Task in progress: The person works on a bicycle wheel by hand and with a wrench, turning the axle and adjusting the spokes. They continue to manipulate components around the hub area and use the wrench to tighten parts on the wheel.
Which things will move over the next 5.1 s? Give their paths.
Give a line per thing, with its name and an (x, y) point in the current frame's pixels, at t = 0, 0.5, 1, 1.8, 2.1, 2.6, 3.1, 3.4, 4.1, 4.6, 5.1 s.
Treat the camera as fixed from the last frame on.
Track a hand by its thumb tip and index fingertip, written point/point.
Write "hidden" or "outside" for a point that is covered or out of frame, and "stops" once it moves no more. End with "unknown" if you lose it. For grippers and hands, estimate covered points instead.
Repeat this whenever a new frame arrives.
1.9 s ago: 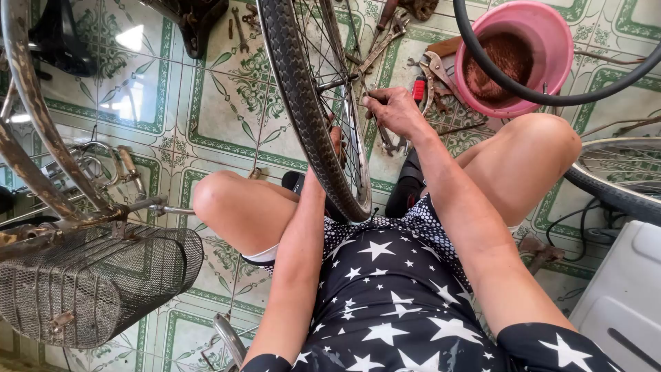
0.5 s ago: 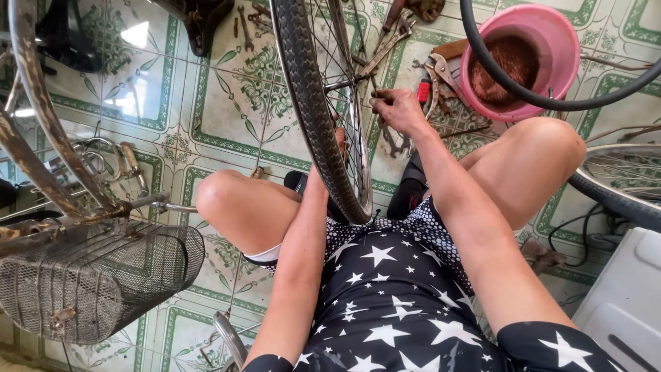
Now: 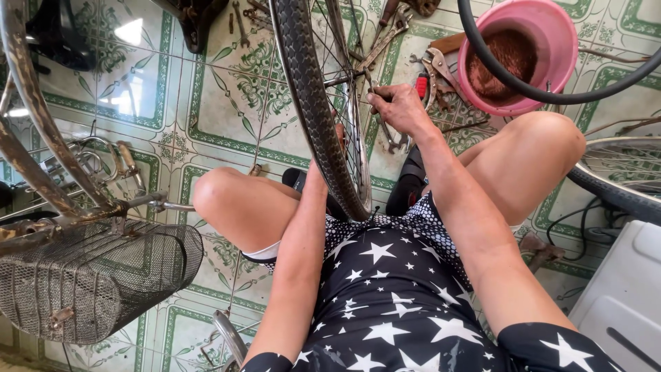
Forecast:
left hand: (343, 126)/(336, 112) (343, 127)/(336, 114) (341, 126)/(335, 115) (339, 128)/(336, 111) (337, 119)/(336, 134) (337, 124)/(336, 136) (335, 122)/(336, 132) (334, 126)/(336, 115) stops
right hand: (370, 96)/(371, 93) (368, 94)/(372, 88) (364, 87)/(368, 78) (370, 99)/(373, 91) (369, 98)/(375, 88) (368, 96)/(374, 87) (364, 98)/(366, 89) (360, 83)/(365, 73) (370, 97)/(375, 88) (366, 98)/(371, 89) (366, 93)/(371, 82)

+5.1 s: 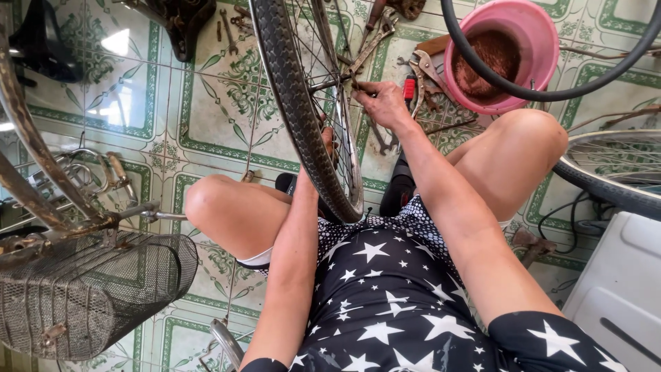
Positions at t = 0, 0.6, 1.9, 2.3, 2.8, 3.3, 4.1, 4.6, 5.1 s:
bicycle wheel with black tire: (312, 97) (305, 94) (314, 95) (300, 95) (299, 90) (298, 90) (305, 92) (308, 93) (310, 92)
right hand: (352, 93)/(357, 82) (343, 83)/(348, 70) (358, 95)/(360, 87) (345, 94)/(346, 85) (358, 105)/(359, 97) (353, 102)/(359, 92) (352, 94)/(355, 85) (347, 88)/(353, 79) (356, 89)/(356, 89)

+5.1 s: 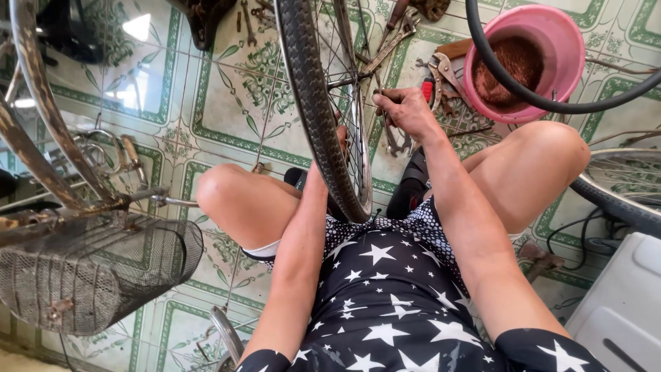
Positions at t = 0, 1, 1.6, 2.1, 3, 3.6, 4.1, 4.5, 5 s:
bicycle wheel with black tire: (328, 95) (347, 98) (354, 96) (351, 93) (326, 98) (332, 96) (337, 96) (332, 95) (338, 97)
small metal wrench: (378, 88) (369, 87) (369, 83) (373, 77) (380, 98) (383, 111) (383, 111) (378, 97) (376, 96)
left hand: (345, 131)/(338, 119) (352, 118)/(333, 99) (354, 119)/(328, 101) (353, 117)/(331, 99) (330, 115)/(341, 118) (330, 122)/(342, 128) (336, 119)/(347, 126) (330, 118)/(343, 125) (335, 117)/(343, 110)
right hand: (376, 97)/(376, 97) (369, 94)/(374, 92) (370, 93)/(371, 85) (372, 86)/(373, 76) (388, 122)/(391, 113) (400, 84)/(400, 77) (411, 139)/(412, 128) (378, 110)/(380, 108) (375, 107)/(377, 103)

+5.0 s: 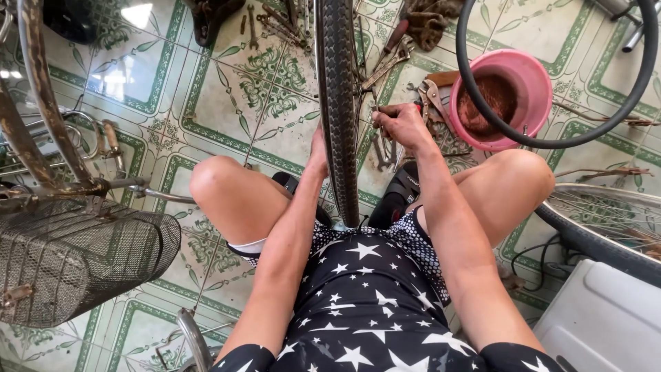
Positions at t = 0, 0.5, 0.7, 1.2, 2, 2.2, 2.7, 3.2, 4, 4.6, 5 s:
left hand: (334, 120)/(342, 115) (333, 119)/(345, 118) (331, 121)/(343, 126) (331, 122)/(342, 127) (332, 120)/(345, 124) (334, 122)/(345, 127) (339, 136)/(334, 148) (335, 141)/(337, 124) (337, 140)/(338, 145) (338, 136)/(337, 143) (337, 136)/(341, 131)

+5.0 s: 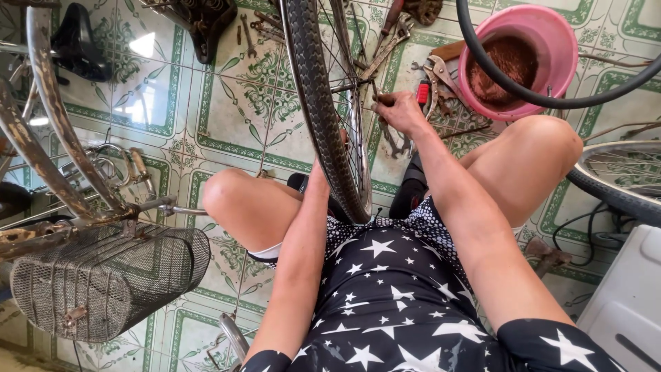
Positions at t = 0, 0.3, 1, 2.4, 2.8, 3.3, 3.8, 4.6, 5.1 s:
left hand: (338, 128)/(342, 122) (339, 127)/(340, 138) (333, 118)/(344, 119) (338, 123)/(343, 128) (334, 121)/(343, 125) (334, 115)/(344, 117) (335, 117)/(344, 117) (337, 127)/(341, 130) (339, 126)/(341, 127)
right hand: (373, 106)/(376, 97) (375, 106)/(376, 106) (371, 100)/(375, 103) (379, 103)/(381, 97) (372, 99)/(377, 97) (370, 96)/(373, 90) (372, 99)/(376, 92) (366, 89)/(366, 83) (376, 105)/(380, 99)

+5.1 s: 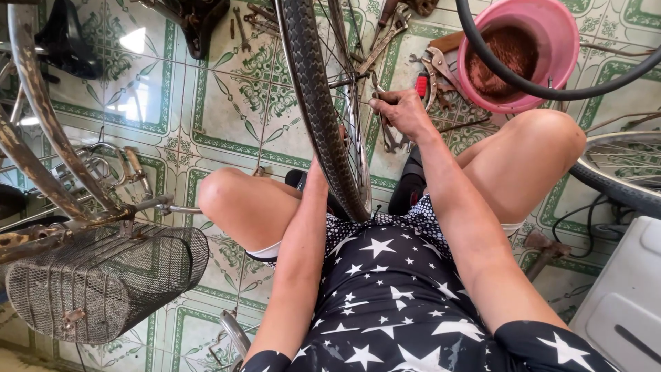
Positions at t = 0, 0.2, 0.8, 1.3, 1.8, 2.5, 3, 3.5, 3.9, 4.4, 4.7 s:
bicycle wheel with black tire: (326, 93) (328, 94) (330, 94) (326, 93) (324, 93) (334, 93) (339, 94) (342, 94) (333, 94) stops
left hand: (337, 124)/(339, 125) (337, 129)/(339, 134) (337, 125)/(340, 127) (335, 130)/(337, 117) (343, 127)/(334, 116) (331, 113)/(343, 115) (337, 112)/(337, 99) (333, 112)/(334, 99) (333, 112)/(346, 114) stops
right hand: (374, 103)/(378, 97) (373, 102)/(374, 103) (371, 100)/(377, 95) (367, 96)/(370, 89) (364, 87)/(367, 79) (375, 100)/(382, 93) (373, 97)/(377, 89) (371, 93)/(374, 84) (364, 88)/(368, 78) (373, 98)/(377, 95) (371, 97)/(376, 95)

